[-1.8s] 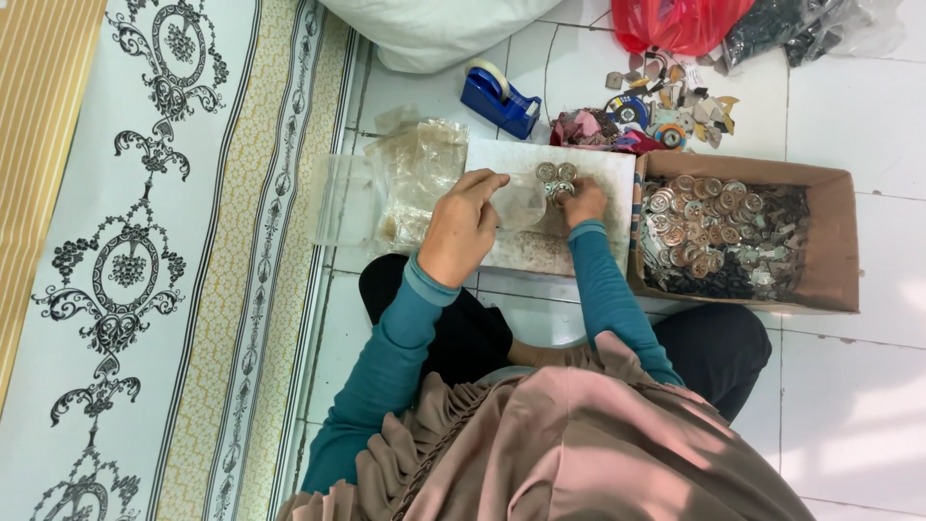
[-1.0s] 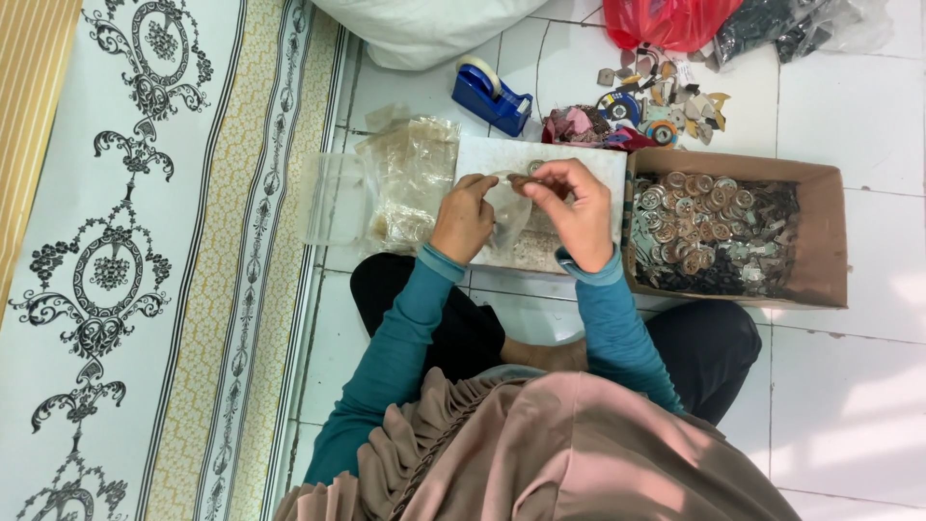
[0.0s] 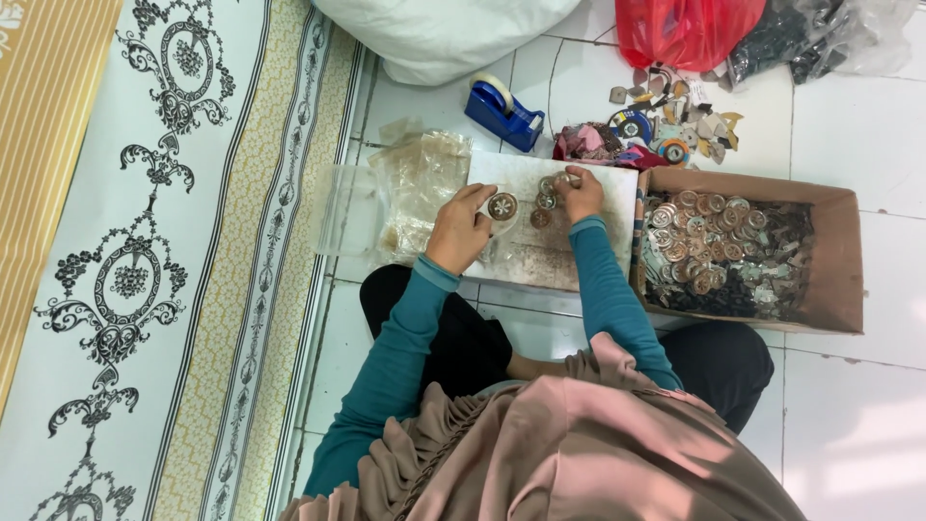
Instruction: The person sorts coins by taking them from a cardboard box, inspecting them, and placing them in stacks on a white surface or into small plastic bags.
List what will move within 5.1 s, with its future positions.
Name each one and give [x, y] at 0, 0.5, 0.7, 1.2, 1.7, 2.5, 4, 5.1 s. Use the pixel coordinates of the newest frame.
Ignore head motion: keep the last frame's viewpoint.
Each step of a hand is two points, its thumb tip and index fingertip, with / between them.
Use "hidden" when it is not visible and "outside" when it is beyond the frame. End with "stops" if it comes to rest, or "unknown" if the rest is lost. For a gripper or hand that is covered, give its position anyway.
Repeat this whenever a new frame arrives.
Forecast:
small clear plastic bag: [499, 220] [497, 219] [495, 220] [498, 230] [502, 221] [490, 208] [495, 195] [550, 220]
round metal coin: [567, 181] [557, 186] [547, 215] [514, 228] hidden hidden hidden hidden
left hand: [479, 214]/[494, 185] [474, 212]/[487, 184] [472, 210]/[483, 181] [485, 222]/[498, 194] [481, 218]/[492, 187] [474, 206]/[480, 176] [443, 190]/[450, 176] [477, 248]/[497, 235]
right hand: [558, 181]/[568, 169] [554, 191]/[558, 169] [540, 214]/[519, 194] [535, 238]/[518, 238] [518, 200]/[511, 176] [540, 213]/[550, 193] [505, 203]/[507, 195] [597, 174]/[606, 169]

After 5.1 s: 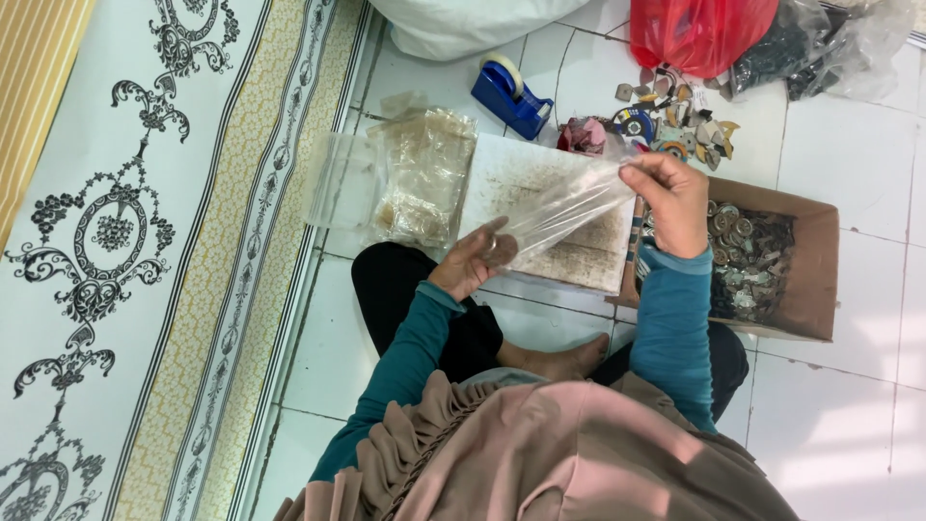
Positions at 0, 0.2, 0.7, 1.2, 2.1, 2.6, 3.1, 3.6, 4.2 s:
small clear plastic bag: [561, 210] [549, 229] [569, 237] [587, 216] [541, 242] [546, 228] [541, 238] [549, 230] [540, 219]
left hand: [484, 232]/[502, 221] [475, 231]/[487, 232] [490, 226]/[503, 223] [527, 181]/[510, 167] [532, 226]/[516, 232] [532, 199]/[528, 210] [530, 225]/[532, 223] [541, 210]/[533, 178] [529, 211]/[539, 204]
right hand: [618, 167]/[627, 162] [622, 201]/[628, 200] [660, 235]/[661, 234] [656, 247]/[682, 229] [566, 228]/[567, 250] [565, 202]/[565, 203] [548, 216]/[552, 203] [551, 208]/[572, 174] [557, 205]/[553, 187]

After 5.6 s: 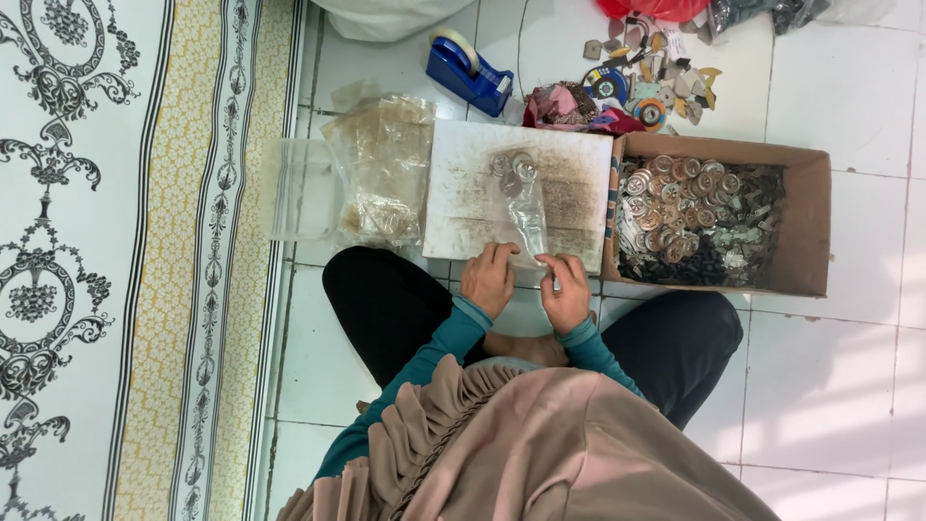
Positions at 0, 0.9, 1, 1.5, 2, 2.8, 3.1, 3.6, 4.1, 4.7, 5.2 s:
small clear plastic bag: [527, 210] [520, 212] [518, 210] [534, 252] [535, 263] [526, 262] [525, 259] [509, 254] [507, 258] [514, 213] [520, 217]
left hand: [508, 266]/[516, 251] [516, 258]/[527, 248] [517, 259]/[526, 247] [515, 233]/[525, 234] [477, 212]/[520, 221] [511, 237]/[510, 224] [511, 229]/[510, 218] [499, 206]/[499, 204] [517, 220]/[511, 215] [487, 163]/[486, 131] [494, 212]/[503, 194]
right hand: [551, 271]/[537, 257] [504, 267]/[508, 261] [499, 267]/[506, 271] [515, 295]/[520, 260] [538, 312]/[521, 293] [531, 316]/[525, 310] [531, 316]/[524, 307] [553, 312]/[551, 311] [520, 222]/[529, 217] [540, 176]/[551, 150] [556, 226]/[543, 212]

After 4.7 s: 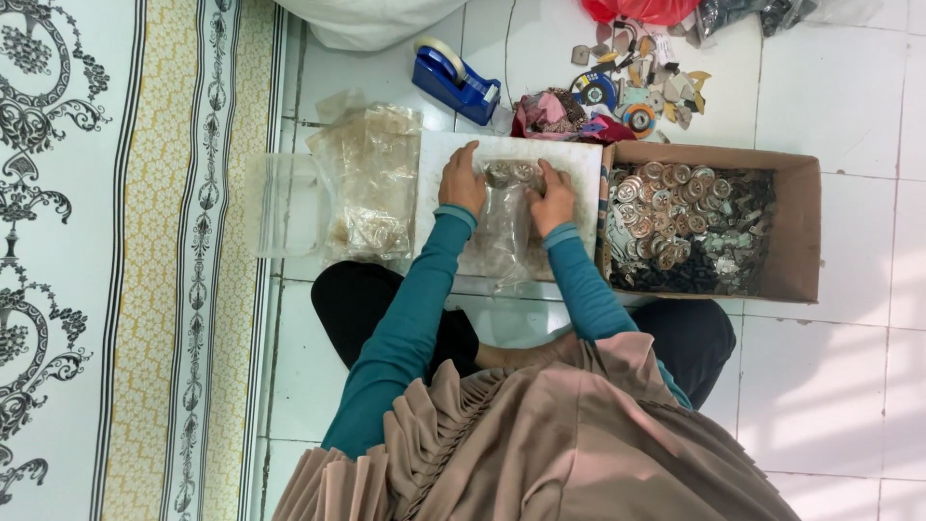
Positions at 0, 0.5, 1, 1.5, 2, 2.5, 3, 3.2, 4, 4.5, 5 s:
left hand: [478, 175]/[475, 142] [486, 224]/[495, 205] [506, 230]/[526, 218] [498, 225]/[524, 219] [493, 222]/[525, 215] [513, 230]/[525, 210] [488, 260]/[496, 228] [515, 237]/[521, 208] [488, 279]/[499, 254] [482, 277]/[492, 264] [490, 238]/[486, 234]
right hand: [532, 186]/[543, 159] [549, 238]/[535, 224] [526, 278]/[528, 260] [535, 305]/[527, 286] [498, 296]/[495, 292] [527, 251]/[530, 223] [516, 256]/[523, 225] [514, 229]/[522, 201] [527, 273]/[508, 255] [532, 285]/[518, 267] [534, 237]/[533, 237]

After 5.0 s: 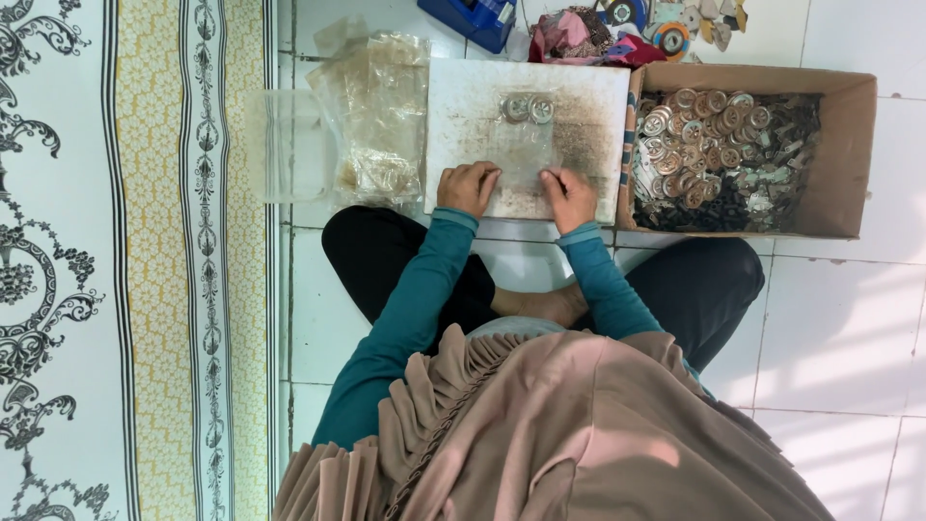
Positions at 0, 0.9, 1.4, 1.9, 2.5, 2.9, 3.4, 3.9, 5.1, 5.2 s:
small clear plastic bag: [522, 151] [525, 136] [524, 130] [525, 123] [522, 124] [519, 132] [515, 135] [515, 177] stops
left hand: [498, 174]/[493, 170] [531, 171]/[532, 137] [536, 198]/[530, 143] [527, 196]/[528, 141] [522, 194]/[515, 138] [505, 182]/[513, 162] [500, 182]/[504, 166] [504, 220]/[505, 214] [495, 191]/[485, 165] [510, 201]/[514, 177]
right hand: [544, 170]/[544, 171] [539, 156]/[548, 153] [529, 155]/[538, 131] [507, 170]/[525, 135] [511, 170]/[524, 136] [510, 171]/[524, 137] [505, 197]/[513, 151] [534, 219]/[532, 212] [533, 187]/[551, 200] [533, 188]/[551, 200]

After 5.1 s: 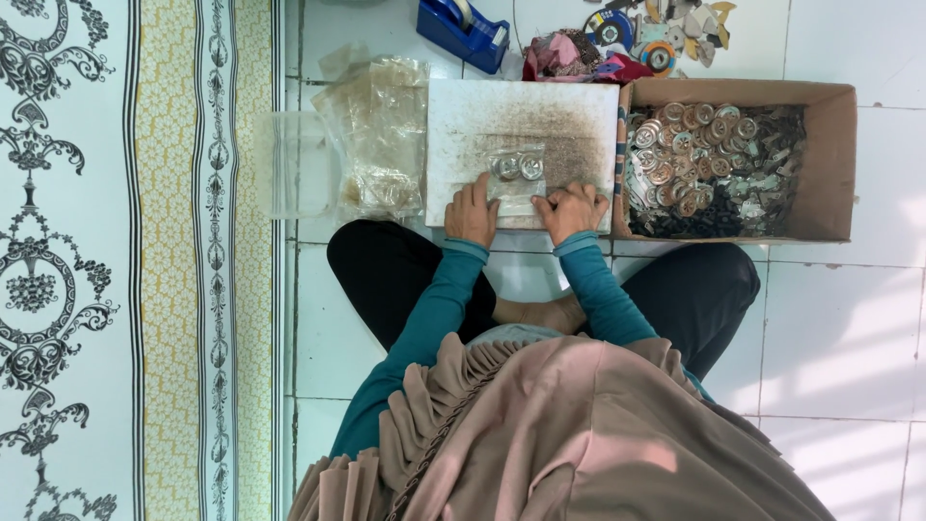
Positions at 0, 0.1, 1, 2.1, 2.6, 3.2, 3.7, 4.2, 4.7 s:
left hand: [496, 199]/[486, 175] [511, 209]/[514, 185] [517, 219]/[521, 199] [495, 176]/[492, 175] [489, 158]/[485, 163] [519, 187]/[523, 161] [536, 206]/[533, 168] [530, 203]/[531, 167] [526, 202]/[528, 165]
right hand: [534, 196]/[551, 207] [534, 196]/[551, 207] [525, 221]/[525, 200] [541, 170]/[545, 176] [537, 161]/[544, 172] [534, 162]/[547, 172] [533, 160]/[550, 169] [528, 88]/[528, 88] [499, 37]/[495, 34]

